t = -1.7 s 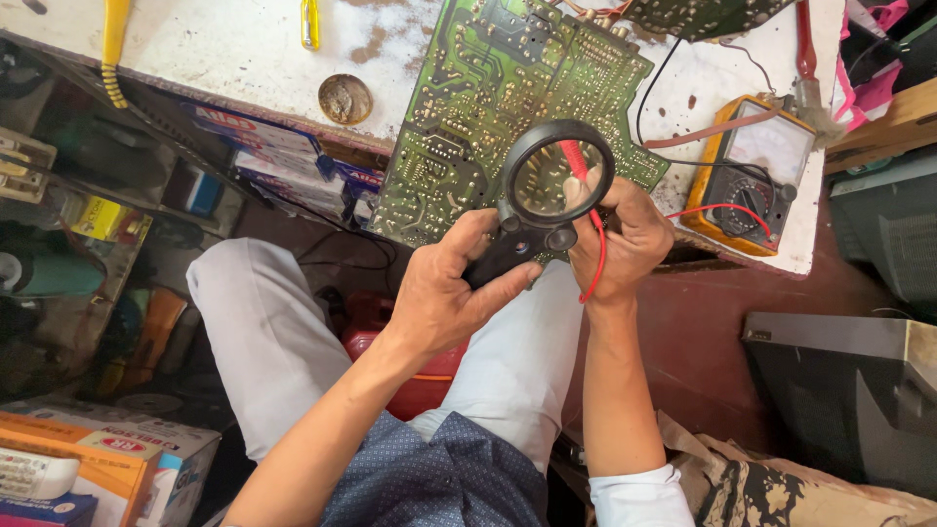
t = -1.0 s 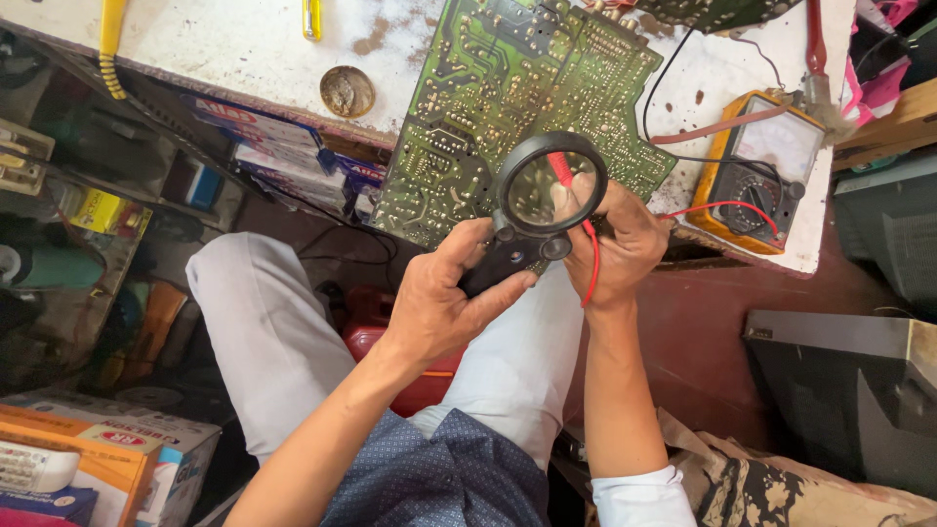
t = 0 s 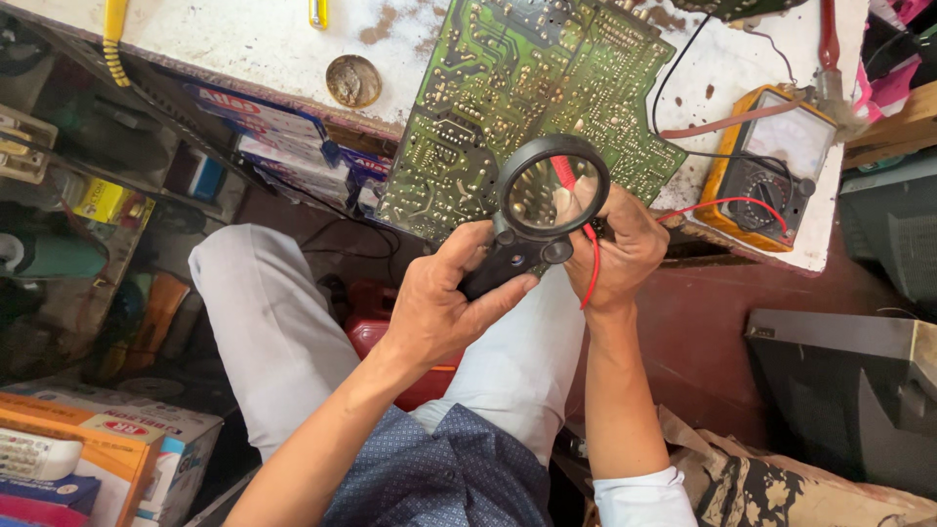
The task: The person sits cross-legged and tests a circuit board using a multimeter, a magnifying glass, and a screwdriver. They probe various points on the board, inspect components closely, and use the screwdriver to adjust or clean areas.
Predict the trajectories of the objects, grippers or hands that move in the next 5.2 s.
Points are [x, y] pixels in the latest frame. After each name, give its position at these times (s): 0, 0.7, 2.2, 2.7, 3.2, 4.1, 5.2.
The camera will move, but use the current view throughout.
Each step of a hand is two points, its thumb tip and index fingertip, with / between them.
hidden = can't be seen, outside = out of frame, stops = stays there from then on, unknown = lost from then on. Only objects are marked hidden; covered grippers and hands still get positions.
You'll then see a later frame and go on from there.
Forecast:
right hand: [563, 194]/[578, 195] [567, 189]/[579, 189] [565, 193]/[581, 192] [563, 195]/[579, 201] [550, 185]/[568, 172] [550, 187]/[569, 177] [564, 194]/[578, 197]

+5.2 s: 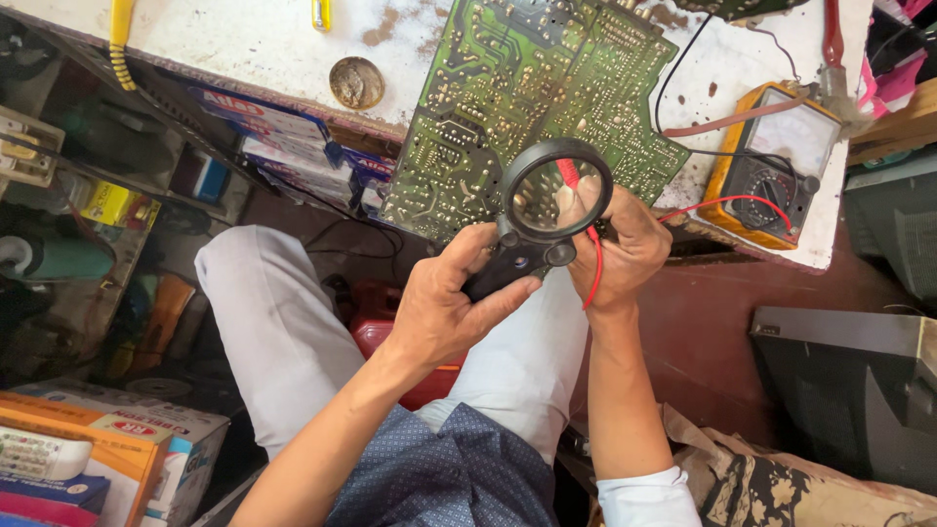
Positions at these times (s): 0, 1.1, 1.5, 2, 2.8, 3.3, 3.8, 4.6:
black magnifying glass: [534, 225] [533, 226] [528, 225] [522, 219] stops
red multimeter probe: [578, 198] [572, 201] [566, 202] [561, 194] [562, 189] [566, 186] [562, 189] [556, 190]
right hand: [567, 194]/[581, 196] [563, 200]/[579, 199] [554, 200]/[573, 193] [549, 195]/[569, 183] [551, 183]/[570, 172] [553, 180]/[570, 170] [550, 184]/[568, 174] [547, 186]/[565, 179]

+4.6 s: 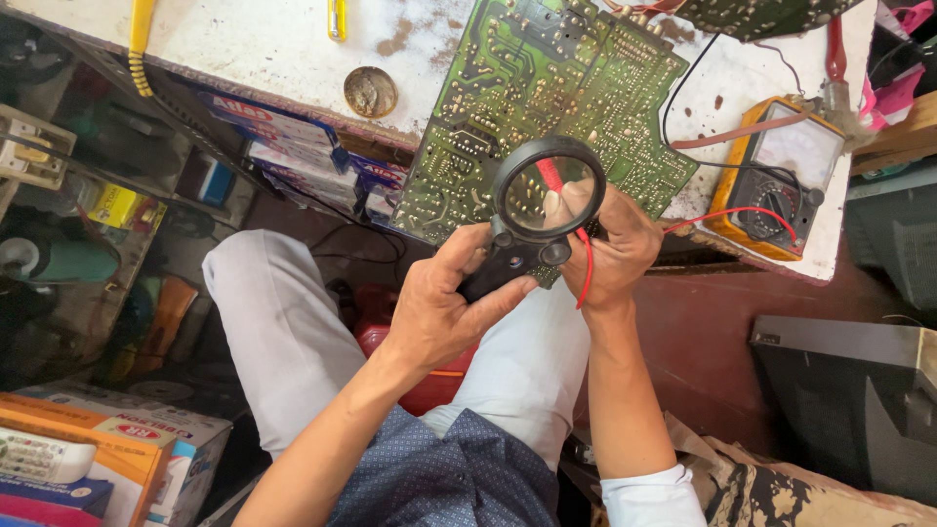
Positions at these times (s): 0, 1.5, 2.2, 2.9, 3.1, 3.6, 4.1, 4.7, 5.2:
black magnifying glass: [527, 224] [498, 229] [518, 228] [491, 226] [489, 227] [493, 227] [525, 226] [526, 226] [514, 225]
red multimeter probe: [564, 199] [557, 210] [561, 201] [548, 210] [544, 209] [545, 208] [557, 200] stops
left hand: [528, 287]/[500, 231] [501, 293]/[472, 240] [516, 287]/[490, 234] [496, 286]/[471, 237] [494, 284]/[464, 236] [501, 285]/[471, 237] [521, 286]/[498, 231] [521, 286]/[495, 232] [511, 287]/[488, 234]
right hand: [555, 195]/[573, 188] [542, 209]/[550, 208] [551, 197]/[561, 193] [529, 205]/[542, 195] [529, 204]/[543, 192] [535, 199]/[544, 193] [544, 197]/[561, 180] [547, 192]/[569, 168] [545, 194]/[558, 183]

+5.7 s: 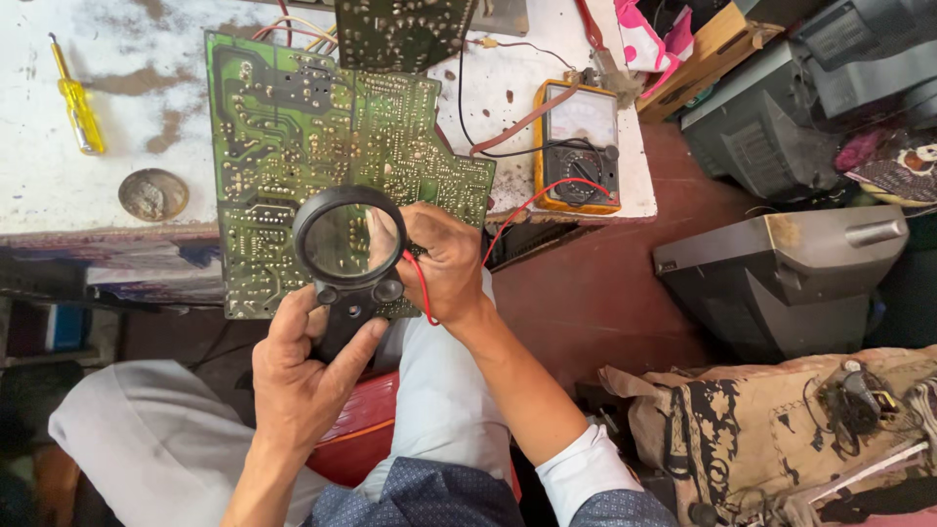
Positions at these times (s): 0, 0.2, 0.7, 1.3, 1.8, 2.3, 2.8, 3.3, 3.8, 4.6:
left hand: [377, 328]/[332, 291] [380, 328]/[337, 288] [390, 321]/[351, 279] [381, 327]/[340, 286] [380, 326]/[337, 285] [391, 322]/[350, 280] [396, 321]/[349, 279] [385, 326]/[342, 284] [378, 325]/[333, 289] [394, 322]/[348, 279]
right hand: [372, 225]/[379, 221] [378, 232]/[382, 219] [382, 230]/[384, 202] [376, 226]/[379, 215] [373, 232]/[379, 219] [378, 225]/[381, 204] [383, 230]/[387, 202] [383, 234]/[383, 213] [375, 244]/[385, 226] [384, 225]/[380, 212]

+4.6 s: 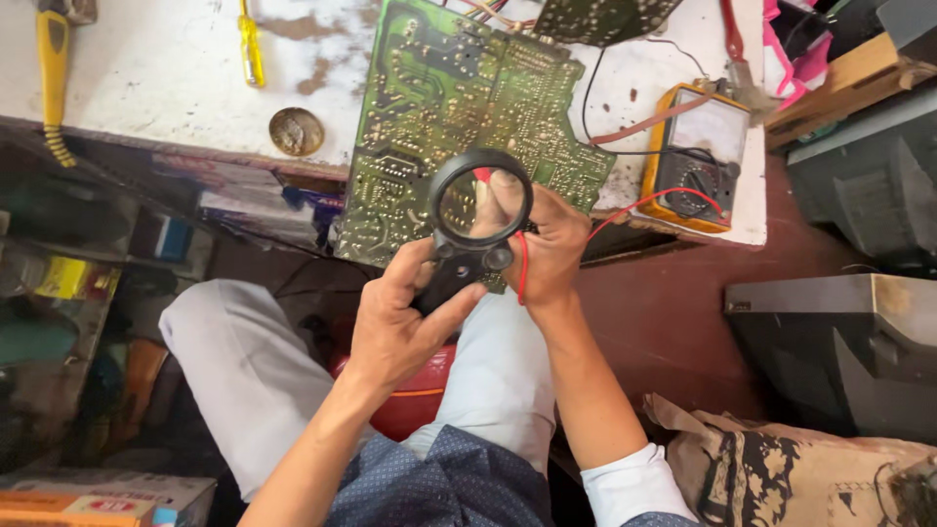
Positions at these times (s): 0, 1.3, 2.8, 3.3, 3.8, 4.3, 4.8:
black magnifying glass: [470, 236] [263, 195] [181, 84] stops
red multimeter probe: [501, 205] [688, 291] hidden hidden hidden hidden hidden
yellow soldering iron: [53, 35] [53, 35] [216, 256] [517, 316] [565, 264] [554, 258] [552, 237]
left hand: [476, 294]/[441, 244] [319, 247]/[287, 228] [261, 311]/[227, 315] [514, 418]/[496, 394] [450, 324]/[453, 299] [460, 315]/[457, 271] [462, 317]/[459, 271]
right hand: [487, 200]/[487, 186] [666, 278]/[674, 276] [374, 356]/[368, 330] [542, 322]/[556, 300] [574, 247]/[577, 234] [565, 236]/[568, 230] [555, 208]/[561, 213]

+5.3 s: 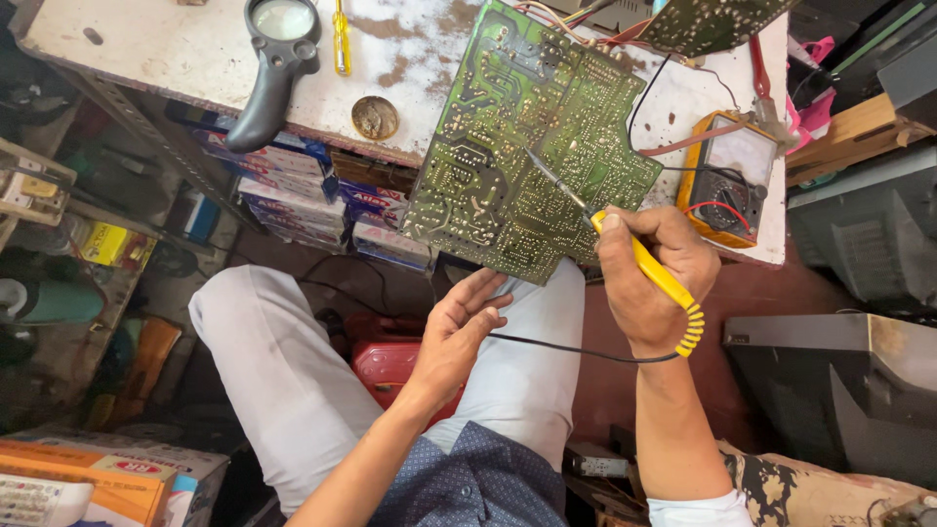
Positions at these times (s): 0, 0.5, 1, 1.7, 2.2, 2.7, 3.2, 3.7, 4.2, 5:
yellow soldering iron: [613, 233] [609, 233] [604, 236] [553, 207] [440, 172] [632, 264] [601, 258] [596, 257] [602, 256] [609, 245]
right hand: [612, 219]/[614, 222] [614, 220]/[614, 227] [605, 223]/[609, 232] [566, 194]/[567, 191] [440, 160]/[442, 167] [638, 257]/[642, 245] [595, 256]/[602, 241] [586, 256]/[595, 243] [592, 255]/[600, 240] [602, 242]/[609, 228]

